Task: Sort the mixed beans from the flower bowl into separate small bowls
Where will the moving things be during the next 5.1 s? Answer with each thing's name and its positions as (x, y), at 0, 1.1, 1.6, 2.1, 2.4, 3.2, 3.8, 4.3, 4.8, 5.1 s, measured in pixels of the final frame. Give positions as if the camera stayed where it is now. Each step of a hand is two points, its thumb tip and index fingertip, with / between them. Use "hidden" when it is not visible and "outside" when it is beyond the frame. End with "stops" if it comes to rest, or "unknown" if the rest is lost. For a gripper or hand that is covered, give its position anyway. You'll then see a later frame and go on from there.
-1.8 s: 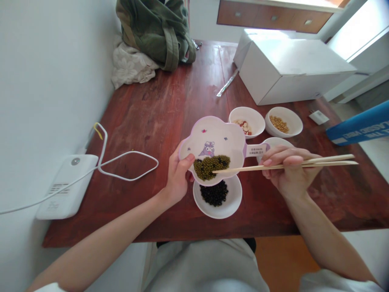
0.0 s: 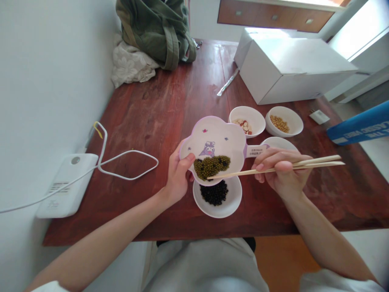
pair of wooden chopsticks: (276, 170) (273, 170) (278, 168) (271, 172) (276, 171) (311, 179) (294, 177) (288, 179) (291, 185) (287, 181)
left hand: (194, 152)/(199, 147) (195, 152)/(198, 145) (192, 153)/(198, 142) (195, 152)/(199, 144) (195, 153)/(198, 145) (195, 152)/(198, 144) (193, 150)/(191, 154) (194, 150)/(193, 147) (194, 151)/(192, 149) (194, 151)/(193, 145)
right hand: (277, 165)/(258, 172) (272, 168)/(255, 171) (292, 163)/(265, 170) (269, 172)/(253, 173) (276, 169)/(257, 174) (301, 177)/(275, 176) (292, 180)/(266, 174) (280, 186)/(258, 179) (276, 187)/(258, 180) (287, 192)/(259, 182)

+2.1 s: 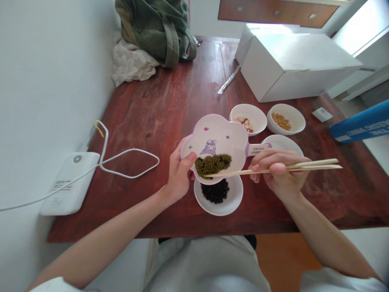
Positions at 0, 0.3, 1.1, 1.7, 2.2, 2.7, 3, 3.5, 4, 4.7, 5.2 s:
pair of wooden chopsticks: (272, 170) (277, 169) (313, 177) (296, 175) (290, 177) (293, 183) (288, 179) (286, 176) (279, 175) (283, 173) (282, 172)
left hand: (196, 151)/(199, 143) (196, 151)/(199, 143) (196, 151)/(199, 142) (194, 148)/(192, 153) (194, 149)/(194, 145) (195, 149)/(193, 147) (195, 149)/(194, 143) stops
right hand: (271, 170)/(254, 171) (277, 167)/(258, 172) (303, 174)/(276, 174) (294, 178)/(267, 172) (281, 184)/(259, 177) (277, 185)/(259, 178) (288, 190)/(260, 180) (284, 182)/(260, 179) (282, 181)/(256, 178) (280, 177)/(257, 176) (286, 175)/(259, 175)

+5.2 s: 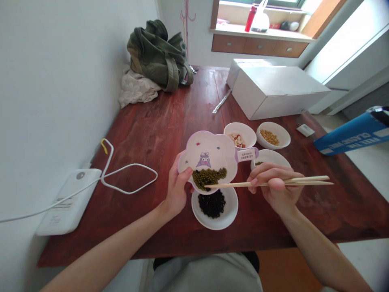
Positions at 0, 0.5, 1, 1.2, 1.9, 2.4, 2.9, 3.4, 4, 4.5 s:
pair of wooden chopsticks: (269, 183) (262, 181) (261, 180) (263, 181) (265, 181) (262, 182) (261, 182) (263, 182) (263, 184) (262, 180)
right hand: (271, 186)/(251, 187) (269, 180)/(251, 184) (271, 178)/(251, 183) (274, 180)/(252, 184) (267, 177)/(251, 183) (268, 181)/(250, 184) (264, 182)/(248, 184) (268, 180)/(250, 184) stops

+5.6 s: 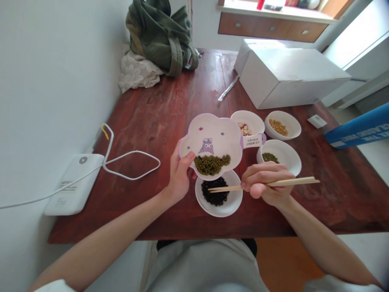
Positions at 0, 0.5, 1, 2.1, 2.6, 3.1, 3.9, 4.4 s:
pair of wooden chopsticks: (264, 185) (262, 186) (260, 185) (261, 191) (261, 199) (266, 196) (263, 199) (266, 199)
right hand: (247, 199)/(244, 194) (246, 203)/(243, 194) (244, 199)/(242, 193) (244, 212)/(239, 198) (231, 218)/(237, 208) (256, 205)/(240, 206) (271, 217)/(242, 211) (276, 213)/(244, 206)

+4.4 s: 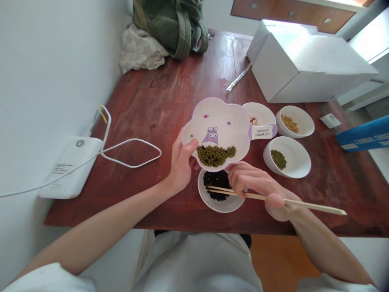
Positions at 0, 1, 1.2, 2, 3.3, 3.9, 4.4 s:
right hand: (291, 217)/(249, 204) (283, 216)/(250, 203) (284, 217)/(251, 204) (279, 211)/(250, 205) (272, 210)/(249, 203) (287, 212)/(253, 205) (277, 210)/(250, 203)

